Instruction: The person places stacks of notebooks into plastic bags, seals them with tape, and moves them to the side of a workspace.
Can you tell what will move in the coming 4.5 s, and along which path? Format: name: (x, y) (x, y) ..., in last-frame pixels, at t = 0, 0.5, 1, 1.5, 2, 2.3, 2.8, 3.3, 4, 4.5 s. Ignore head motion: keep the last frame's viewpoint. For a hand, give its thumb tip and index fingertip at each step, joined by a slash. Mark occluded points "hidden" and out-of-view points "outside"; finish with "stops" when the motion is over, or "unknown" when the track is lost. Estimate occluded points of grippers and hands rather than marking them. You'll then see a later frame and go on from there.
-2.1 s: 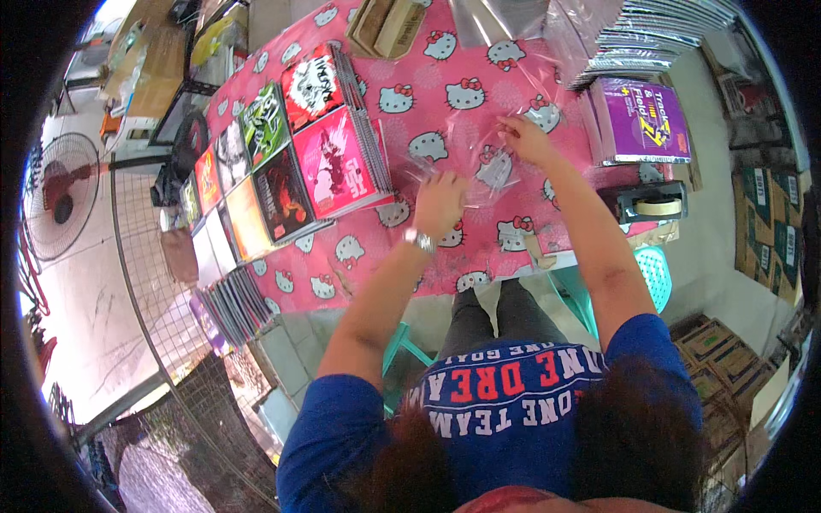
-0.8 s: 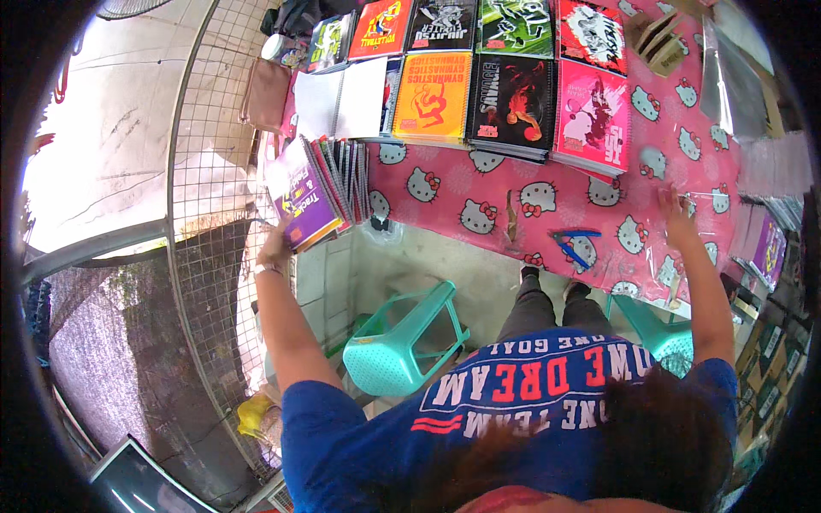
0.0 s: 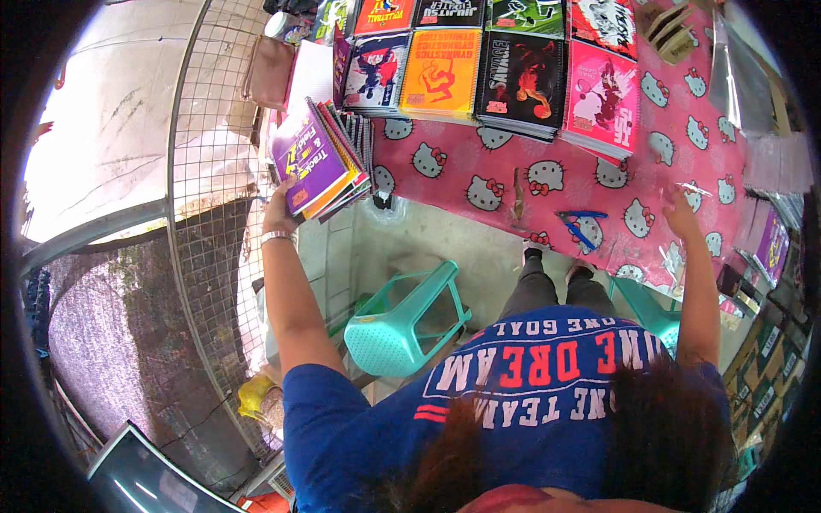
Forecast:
stack of spiral notebooks with purple front and blue back cover: (318, 162) (318, 164) (438, 187) (742, 167) (718, 191) (717, 188) (748, 192) (786, 220) (679, 223) (676, 232)
clear plastic wrapper: (680, 192) (670, 200) (662, 190) (662, 190) (662, 190) (662, 190) (662, 190) (671, 188) (620, 265) (617, 254)
left hand: (291, 179)/(299, 180) (291, 188)/(296, 182) (341, 204)/(360, 176) (697, 110)/(705, 116) (680, 180)/(683, 154) (670, 181)/(677, 165) (669, 185)/(677, 170) (669, 229)/(676, 226) (613, 294)/(615, 283) (598, 289)/(602, 280)
right hand: (663, 209)/(667, 181) (647, 168)/(661, 146) (477, 165)/(419, 193) (724, 198)/(739, 171) (701, 211)/(721, 187) (708, 219)/(729, 187) (726, 196)/(747, 183) (786, 227)/(804, 231) (696, 227)/(686, 240) (692, 235)/(681, 254)

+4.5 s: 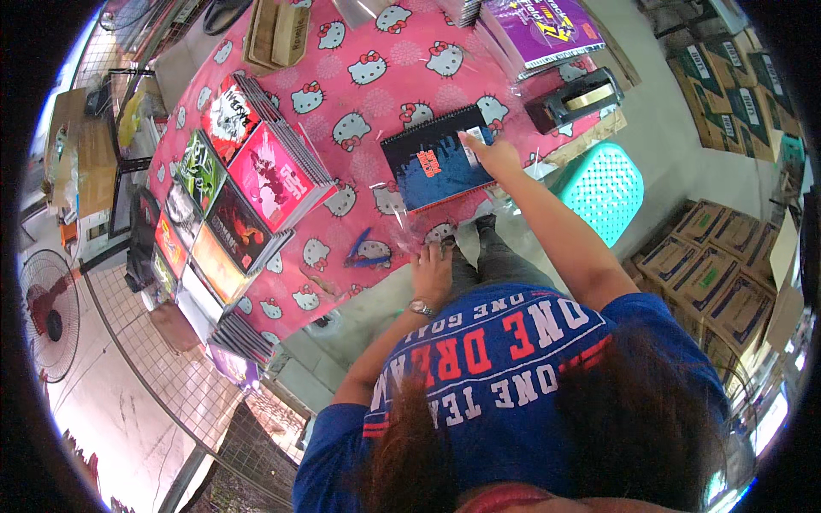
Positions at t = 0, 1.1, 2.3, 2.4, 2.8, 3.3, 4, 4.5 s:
stack of spiral notebooks with purple front and blue back cover: (439, 159) (450, 155) (450, 155) (450, 155) (450, 155) (448, 158) (418, 163) (413, 163)
clear plastic wrapper: (443, 215) (425, 152) (452, 150) (438, 152) (439, 151) (435, 148) (413, 155) (415, 154)
left hand: (448, 261)/(446, 250) (375, 189)/(369, 179) (424, 150)/(423, 126) (399, 142)/(401, 122) (442, 171)/(445, 134) (423, 167)/(422, 153) (434, 182)/(397, 163) (439, 201)/(402, 167)
right hand: (461, 136)/(490, 149) (522, 137)/(513, 131) (454, 158)/(452, 150) (453, 163)/(448, 153) (450, 159)/(443, 151) (436, 234)/(436, 191) (562, 113)/(560, 117) (505, 112)/(505, 116)

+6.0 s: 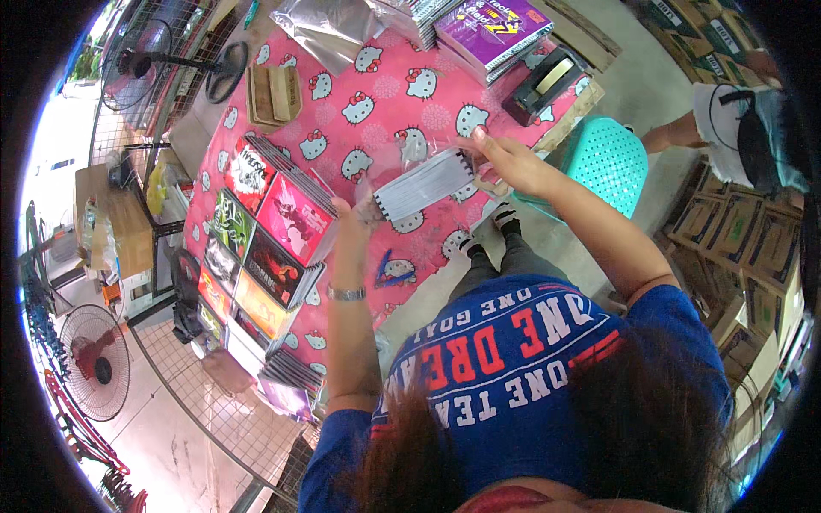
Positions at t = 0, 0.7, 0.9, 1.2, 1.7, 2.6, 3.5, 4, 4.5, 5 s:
left hand: (337, 195)/(377, 189) (410, 230)/(389, 204) (407, 230)/(392, 204) (448, 217)/(421, 192) (472, 219)/(442, 178) (434, 218)/(434, 189) (410, 208)/(404, 190) (401, 187)/(393, 176) (401, 183)/(399, 180) (425, 230)/(427, 227)
right hand: (476, 133)/(472, 156) (462, 205)/(454, 192) (452, 224)/(446, 204) (458, 203)/(450, 184) (521, 113)/(518, 116) (428, 148)/(426, 115) (433, 189)/(404, 154) (528, 104)/(524, 110) (400, 150)/(413, 141) (412, 217)/(367, 191)

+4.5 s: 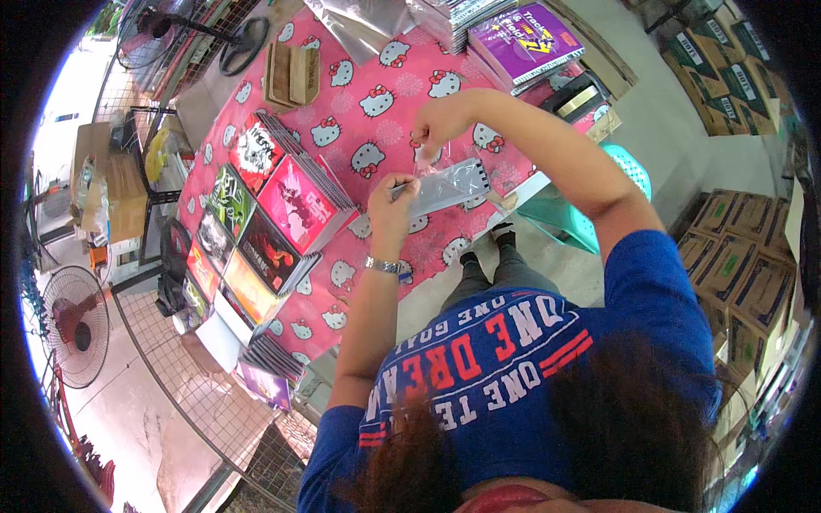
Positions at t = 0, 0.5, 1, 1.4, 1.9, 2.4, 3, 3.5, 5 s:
stack of spiral notebooks with purple front and blue back cover: (443, 187) (443, 188) (423, 199) (428, 197) (415, 190) (425, 186) (423, 190) (421, 189) (410, 189)
clear plastic wrapper: (443, 187) (443, 188) (423, 196) (425, 190) (413, 184) (423, 176) (419, 180) (421, 182) (409, 188)
left hand: (415, 185)/(413, 181) (429, 234)/(432, 231) (403, 222)/(377, 191) (335, 227)/(339, 212) (401, 235)/(403, 206) (469, 233)/(436, 188) (468, 228)/(450, 186) (436, 230)/(418, 194) (405, 200)/(401, 188)
right hand: (418, 151)/(432, 143) (422, 220)/(380, 188) (463, 206)/(440, 153) (492, 144)/(483, 136) (450, 235)/(432, 206) (553, 120)/(551, 124) (423, 162)/(423, 159) (460, 206)/(453, 182) (426, 192)/(406, 144)

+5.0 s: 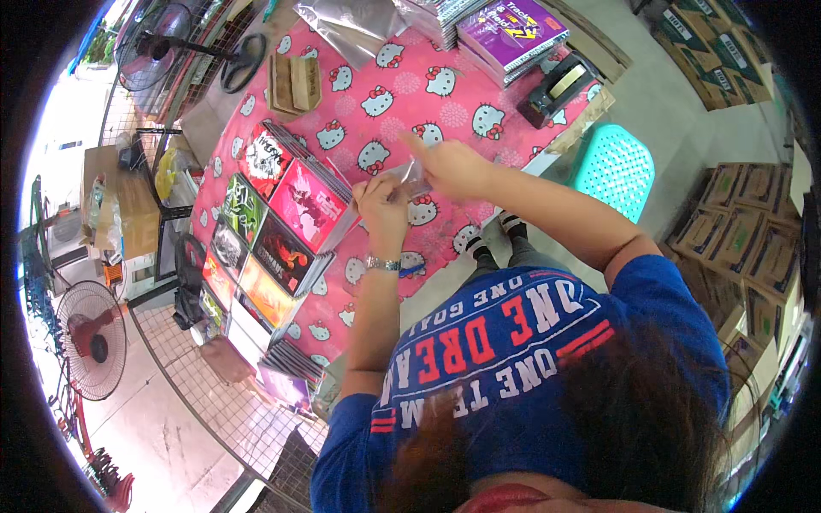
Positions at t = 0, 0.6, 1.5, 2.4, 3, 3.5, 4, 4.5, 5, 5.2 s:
stack of spiral notebooks with purple front and blue back cover: (413, 178) (428, 168) (425, 183) (431, 178) (431, 172) (515, 18) (516, 21) (511, 16) stops
clear plastic wrapper: (413, 178) (428, 168) (425, 184) (431, 178) (431, 172) (515, 18) (516, 21) (511, 16) stops
pile of clear plastic bags: (351, 26) (351, 26) (351, 26) (351, 26) (351, 26) (351, 26) (351, 26) (351, 26) (351, 26) (331, 10)
left hand: (410, 191)/(405, 179) (405, 167)/(400, 161) (408, 168)/(398, 151) (411, 170)/(405, 145) (402, 172)/(420, 162) (370, 245)/(376, 235) (404, 236)/(410, 228) (429, 493)/(506, 462) outside unknown
right hand: (429, 181)/(405, 137) (547, 100)/(545, 107) (465, 151)/(469, 136) (454, 164)/(461, 159) (448, 196)/(449, 146) (556, 10)/(570, 29) (546, 21)/(570, 36) (519, 30)/(538, 19) (392, 53)/(391, 59) (382, 38)/(382, 45)

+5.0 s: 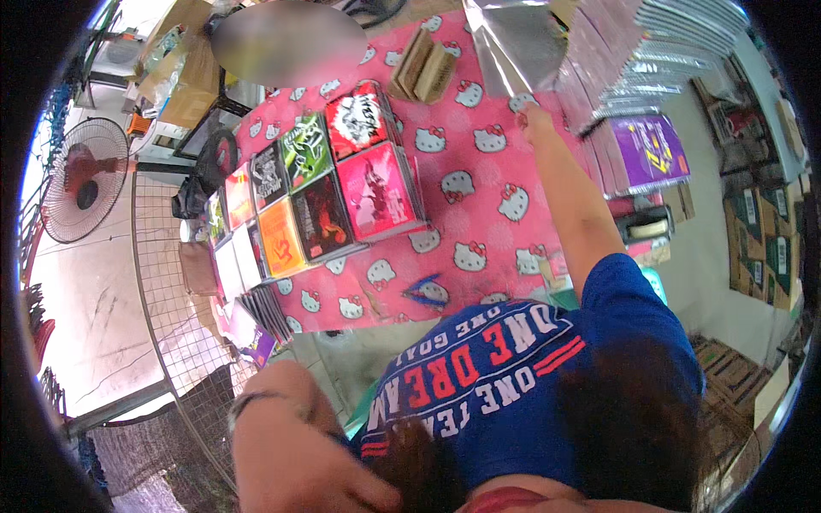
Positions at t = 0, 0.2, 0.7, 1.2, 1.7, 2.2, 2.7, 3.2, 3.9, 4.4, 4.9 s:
pile of clear plastic bags: (516, 45) (512, 37) (497, 95) (508, 136) (510, 136) (513, 129) (543, 127) (547, 133) (531, 118) (531, 124) (538, 146)
right hand: (521, 100)/(517, 105) (521, 82)/(517, 87) (552, 174)/(550, 180) (564, 196)/(577, 178) (546, 145)/(550, 127) (536, 147)/(531, 137) (550, 153)/(547, 143) (540, 146)/(539, 127) (515, 141)/(519, 124) (523, 162)/(515, 150) (520, 190)/(512, 178)

